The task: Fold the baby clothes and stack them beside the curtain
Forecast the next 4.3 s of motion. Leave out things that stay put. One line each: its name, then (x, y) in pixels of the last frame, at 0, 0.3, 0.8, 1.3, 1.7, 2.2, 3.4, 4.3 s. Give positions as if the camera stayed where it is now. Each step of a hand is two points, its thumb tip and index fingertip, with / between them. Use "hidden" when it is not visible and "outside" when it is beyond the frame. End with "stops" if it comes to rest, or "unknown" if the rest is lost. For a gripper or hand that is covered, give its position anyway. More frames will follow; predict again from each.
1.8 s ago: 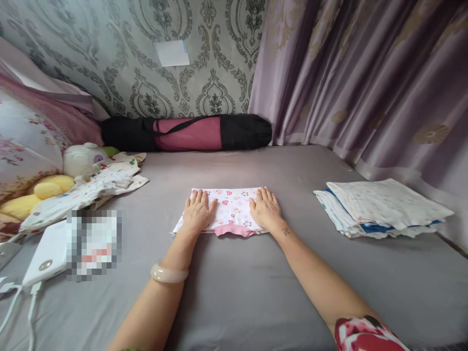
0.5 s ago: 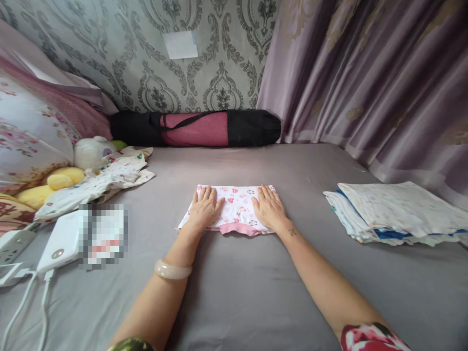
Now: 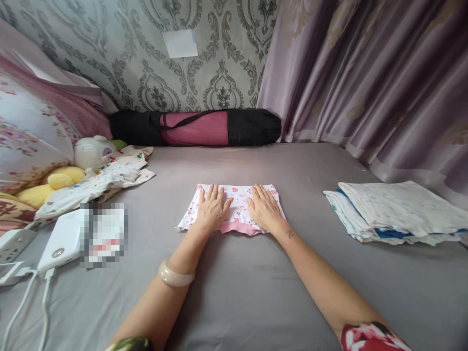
left hand: (229, 201)/(223, 190) (232, 203)/(227, 193) (209, 189)/(212, 184) (194, 185)/(197, 182) (188, 184)/(191, 181) (188, 184)/(191, 181) (179, 183)/(182, 180) (204, 189)/(208, 186)
right hand: (250, 200)/(253, 188) (249, 201)/(252, 190) (233, 200)/(239, 188) (228, 200)/(234, 189) (221, 202)/(227, 190) (210, 201)/(216, 189) (189, 204)/(192, 190) (218, 197)/(221, 188)

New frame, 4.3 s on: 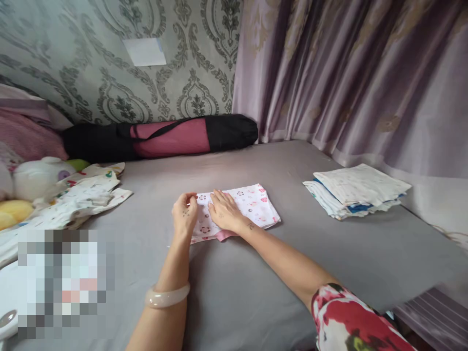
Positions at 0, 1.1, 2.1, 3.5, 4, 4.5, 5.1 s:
pink-patterned baby top with pink collar: (230, 212) (229, 211) (233, 214) (246, 214) (399, 184) outside (461, 176)
left hand: (194, 199)/(198, 195) (220, 208)/(215, 199) (204, 205)/(196, 197) (204, 205)/(193, 207) (283, 170)/(273, 172) (350, 169)/(346, 175) (344, 190)/(337, 195)
right hand: (210, 205)/(211, 195) (234, 207)/(231, 197) (257, 193)/(256, 184) (266, 194)/(276, 198) (346, 162)/(357, 166) (416, 149)/(427, 143) (411, 160)/(414, 158)

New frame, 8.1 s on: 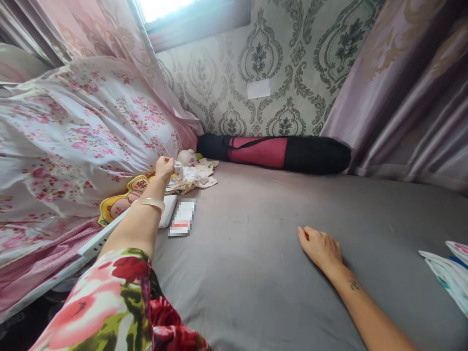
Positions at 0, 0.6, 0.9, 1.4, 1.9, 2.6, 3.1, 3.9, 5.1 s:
white long-sleeved printed baby shirt: (192, 175) (235, 173) (266, 185) (297, 198) (310, 196) (313, 205) (321, 212) (321, 212) (335, 196)
left hand: (174, 160)/(173, 161) (225, 140)/(222, 147) (264, 158)/(260, 161) (295, 173)/(294, 169) (277, 182)/(274, 168) (296, 194)/(292, 191) (309, 200)/(311, 202) (309, 203)/(307, 208) (285, 173)/(285, 174)
right hand: (301, 230)/(304, 242) (302, 231)/(305, 242) (305, 229)/(304, 234) (320, 215)/(314, 214) (346, 181)/(344, 186) (342, 209)/(340, 213) (342, 229)/(335, 221) (321, 200)/(319, 203) (401, 188)/(398, 183)

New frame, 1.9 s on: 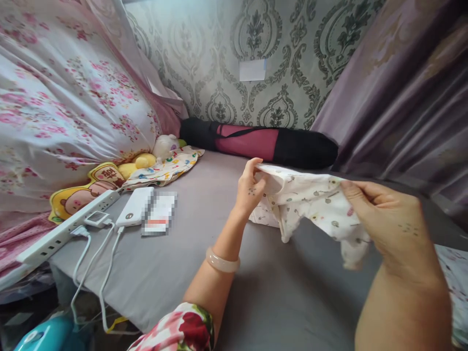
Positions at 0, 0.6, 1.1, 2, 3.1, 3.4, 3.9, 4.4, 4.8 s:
white long-sleeved printed baby shirt: (307, 202) (307, 210) (314, 217) (315, 219) (338, 206) (326, 221) stops
left hand: (265, 178)/(264, 162) (285, 191)/(281, 188) (299, 199)/(299, 201) (297, 202)/(294, 206) (276, 170)/(276, 170) (289, 203)/(286, 187) (275, 191)/(276, 191) (267, 186)/(273, 185) (281, 198)/(284, 193)
right hand: (341, 182)/(335, 186) (332, 210)/(327, 213) (328, 228)/(320, 219) (311, 199)/(307, 202) (395, 192)/(388, 186) (366, 196)/(363, 195) (368, 198)/(364, 197) (363, 200)/(360, 198) (362, 200)/(359, 198)

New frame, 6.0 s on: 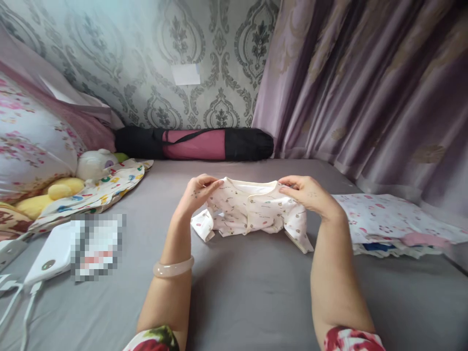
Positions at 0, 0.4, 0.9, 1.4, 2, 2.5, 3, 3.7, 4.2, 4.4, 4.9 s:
white long-sleeved printed baby shirt: (250, 208) (247, 205) (228, 176) (233, 165) (229, 171) (229, 220) (233, 226) (228, 208) (226, 210) (228, 208) (224, 204)
left hand: (223, 182)/(222, 187) (210, 179)/(209, 182) (193, 140)/(193, 145) (200, 133)/(199, 134) (179, 133)/(186, 132) (194, 161)/(193, 165) (209, 189)/(210, 189) (206, 176)/(207, 178) (219, 186)/(212, 179) (218, 186)/(212, 179) (247, 189)/(253, 184)
right hand: (279, 188)/(275, 184) (285, 174)/(278, 177) (273, 136)/(269, 140) (272, 128)/(269, 132) (281, 132)/(274, 132) (268, 163)/(265, 166) (254, 189)/(253, 190) (248, 177)/(247, 179) (229, 185)/(237, 179) (239, 179)/(241, 174) (277, 213)/(281, 212)

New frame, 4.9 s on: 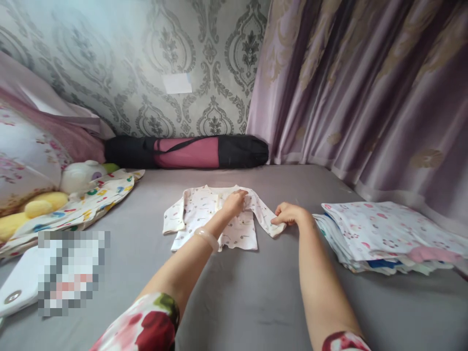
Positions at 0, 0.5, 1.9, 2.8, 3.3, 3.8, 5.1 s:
left hand: (242, 200)/(248, 193) (251, 198)/(254, 193) (258, 204)/(255, 193) (266, 207)/(257, 193) (260, 206)/(256, 193) (239, 205)/(235, 192) (172, 223)/(174, 221)
right hand: (273, 225)/(277, 224) (289, 199)/(290, 199) (258, 197)/(265, 196) (286, 197)/(281, 195) (263, 196)/(267, 195) (246, 200)/(249, 190) (222, 195)/(224, 192)

